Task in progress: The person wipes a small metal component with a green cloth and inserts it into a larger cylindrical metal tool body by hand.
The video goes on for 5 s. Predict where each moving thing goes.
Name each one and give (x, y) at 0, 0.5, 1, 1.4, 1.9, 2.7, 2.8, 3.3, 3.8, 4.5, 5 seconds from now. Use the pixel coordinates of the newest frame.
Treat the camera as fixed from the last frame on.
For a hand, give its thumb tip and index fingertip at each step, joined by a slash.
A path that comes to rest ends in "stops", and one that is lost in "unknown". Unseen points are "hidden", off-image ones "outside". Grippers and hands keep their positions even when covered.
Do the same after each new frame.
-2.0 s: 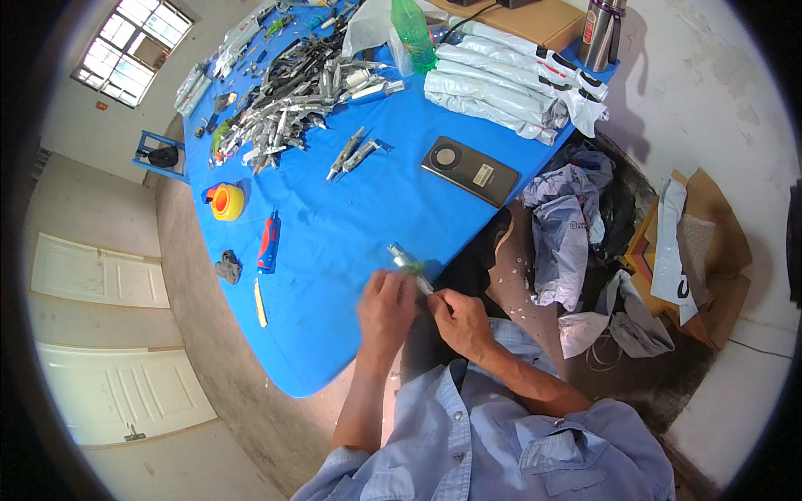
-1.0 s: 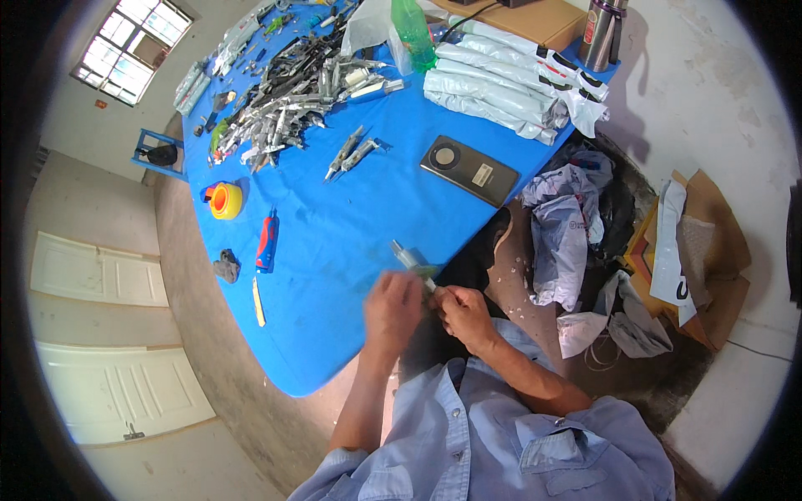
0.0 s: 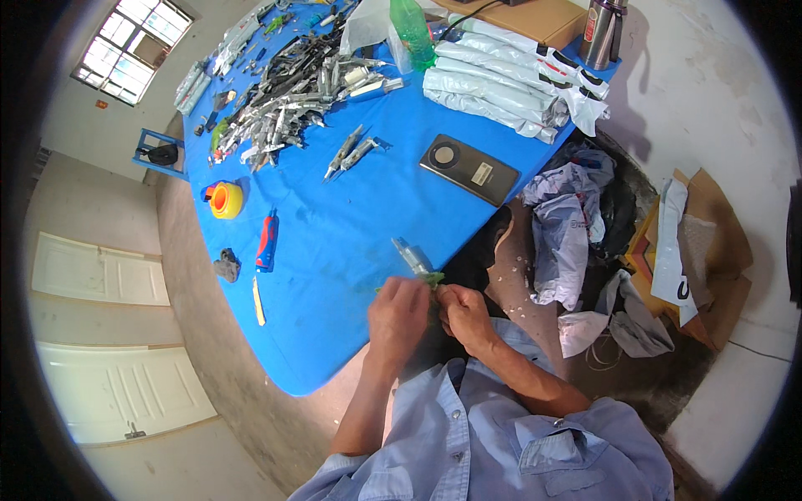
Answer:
green cloth: (431, 282) (411, 263) (434, 279) (421, 271) (410, 277) (410, 280) (423, 278) (398, 264) (425, 283) (394, 273) (428, 281)
left hand: (423, 289)/(421, 285) (402, 251)/(397, 248) (422, 284)/(419, 281) (411, 269)/(408, 268) (405, 278)/(402, 276) (403, 277)/(398, 274) (414, 283)/(410, 281) (387, 259)/(385, 257) (411, 285)/(408, 283) (383, 261)/(379, 261) (418, 285)/(413, 283)
right hand: (440, 286)/(439, 306) (440, 287)/(432, 302) (440, 287)/(429, 288) stops

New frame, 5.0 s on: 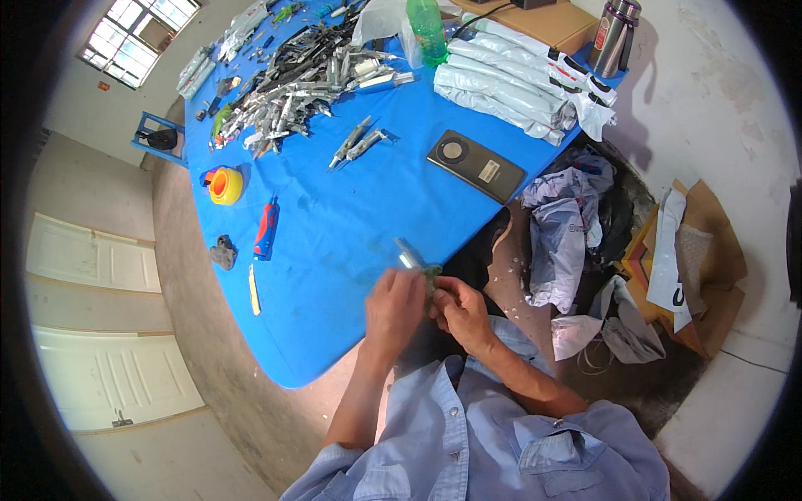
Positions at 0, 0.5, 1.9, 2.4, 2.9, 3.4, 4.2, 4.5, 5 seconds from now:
green cloth: (430, 276) (411, 265) (429, 274) (403, 268) (429, 274) (405, 259) (423, 263) (405, 260) (433, 280)
left hand: (420, 279)/(415, 277) (401, 257)/(398, 255) (419, 278)/(416, 277) (391, 256)/(388, 254) (421, 282)/(416, 280) (394, 251)/(392, 248) (414, 267)/(411, 266) (394, 250)/(391, 249) (423, 288)/(420, 285)

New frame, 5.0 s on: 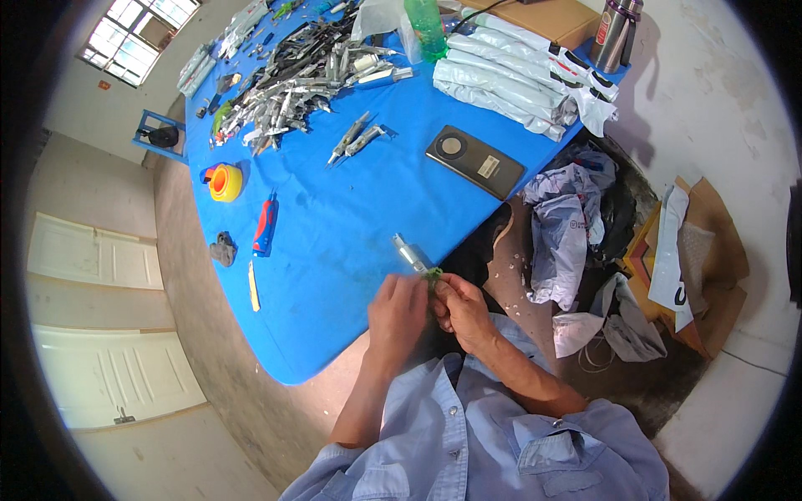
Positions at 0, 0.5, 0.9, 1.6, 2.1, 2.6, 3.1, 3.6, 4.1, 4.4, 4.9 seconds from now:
silver cylindrical metal component: (417, 263) (421, 265) (420, 262) (420, 269) (413, 261) (430, 276) (426, 280) stops
green cloth: (431, 277) (412, 256) (434, 274) (411, 257) (403, 250) (405, 262) (406, 274) (395, 264) (400, 289) (390, 274) (394, 268)
left hand: (422, 285)/(418, 282) (399, 244)/(397, 241) (422, 281)/(418, 278) (402, 245)/(398, 245) (399, 246)/(394, 245) (399, 249)/(395, 243) (398, 268)/(398, 259) (385, 253)/(386, 250) (396, 263)/(393, 261) (390, 258)/(387, 253) (387, 260)/(387, 257)
right hand: (437, 282)/(427, 281) (438, 282)/(427, 282) (441, 279)/(431, 289) (439, 281)/(429, 291) (422, 275)/(426, 289) (434, 291)/(440, 292) (436, 297)/(443, 294) stops

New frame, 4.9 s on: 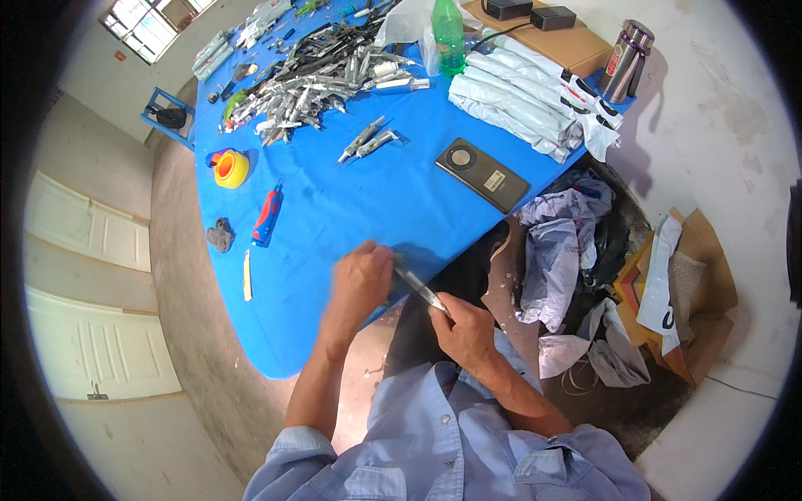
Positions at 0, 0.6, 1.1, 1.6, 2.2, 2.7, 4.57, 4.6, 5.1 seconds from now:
silver cylindrical metal component: (421, 288) (426, 274) (431, 281) (429, 281) (428, 278) (431, 283) (430, 275) (430, 276) (436, 281)
green cloth: (395, 269) (433, 283) (413, 278) (430, 277) (441, 297) (423, 267) (439, 283) (438, 281) (421, 273)
left hand: (389, 261)/(389, 258) (420, 290)/(422, 283) (402, 265)/(401, 260) (416, 280)/(416, 275) (429, 300)/(428, 293) (416, 270)/(414, 264) (428, 291)/(428, 285) (426, 288)/(425, 282) (413, 263)/(410, 259)
right hand: (436, 307)/(438, 299) (436, 297)/(427, 295) (445, 295)/(436, 307) (448, 293)/(432, 284) (450, 291)/(433, 283) (449, 294)/(432, 285) (449, 293)/(432, 291) stops

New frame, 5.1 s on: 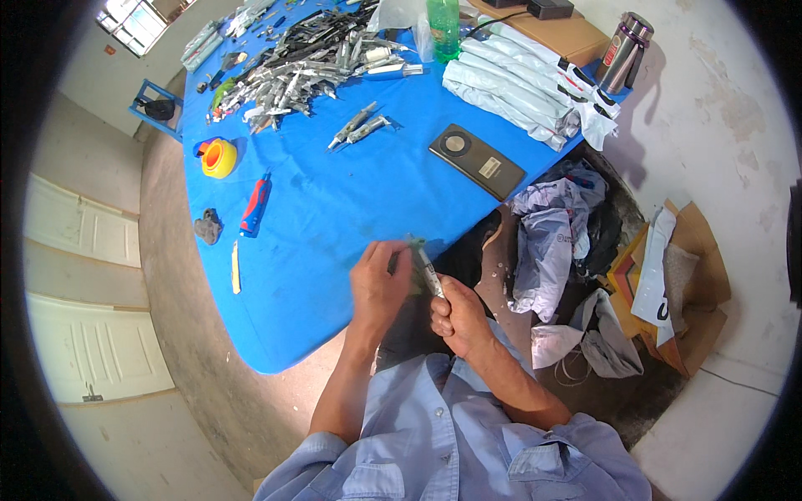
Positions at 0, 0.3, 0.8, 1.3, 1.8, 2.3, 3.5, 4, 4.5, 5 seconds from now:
silver cylindrical metal component: (429, 271) (425, 268) (431, 272) (427, 262) (425, 265) (428, 251) (291, 170) (285, 184) (293, 167) (288, 179)
green cloth: (414, 263) (441, 288) (427, 253) (433, 277) (416, 261) (372, 251) (295, 172) (275, 192) (298, 171) (277, 188)
left hand: (405, 253)/(402, 248) (430, 293)/(429, 287) (415, 258)/(413, 252) (420, 281)/(418, 277) (407, 255)/(406, 251) (357, 233)/(358, 233) (288, 181)/(283, 178) (266, 188)/(263, 188) (297, 181)/(289, 176) (267, 183)/(263, 183)
right hand: (444, 279)/(426, 281) (444, 279)/(431, 280) (444, 281)/(427, 281) (438, 284)/(425, 289) (436, 285)/(429, 297) (446, 271)/(427, 277) (306, 174)/(299, 175) (301, 182)/(293, 187) (309, 163)/(300, 167) (302, 178)/(294, 178)

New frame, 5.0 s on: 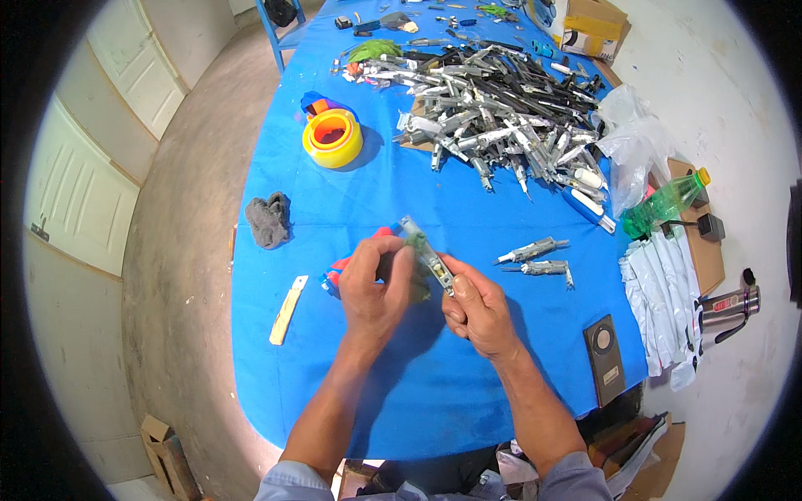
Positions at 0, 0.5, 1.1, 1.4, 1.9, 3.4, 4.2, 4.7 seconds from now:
silver cylindrical metal component: (431, 258) (436, 255) (443, 249) (446, 245) (436, 262) (449, 258) (454, 257) (442, 267)
green cloth: (416, 266) (435, 261) (414, 260) (457, 266) (420, 268) (456, 268) (462, 273) (413, 267)
left hand: (405, 248)/(398, 242) (426, 261)/(421, 255) (406, 248)/(401, 245) (446, 275)/(444, 269) (410, 251)/(405, 247) (443, 273)/(440, 269) (450, 280)/(448, 273) (404, 250)/(398, 248)
right hand: (457, 279)/(434, 257) (456, 278)/(437, 260) (468, 270)/(446, 253) (465, 269)/(446, 257) (457, 279)/(434, 259) (463, 272)/(443, 253) (472, 266)/(444, 257) (464, 272)/(433, 266)

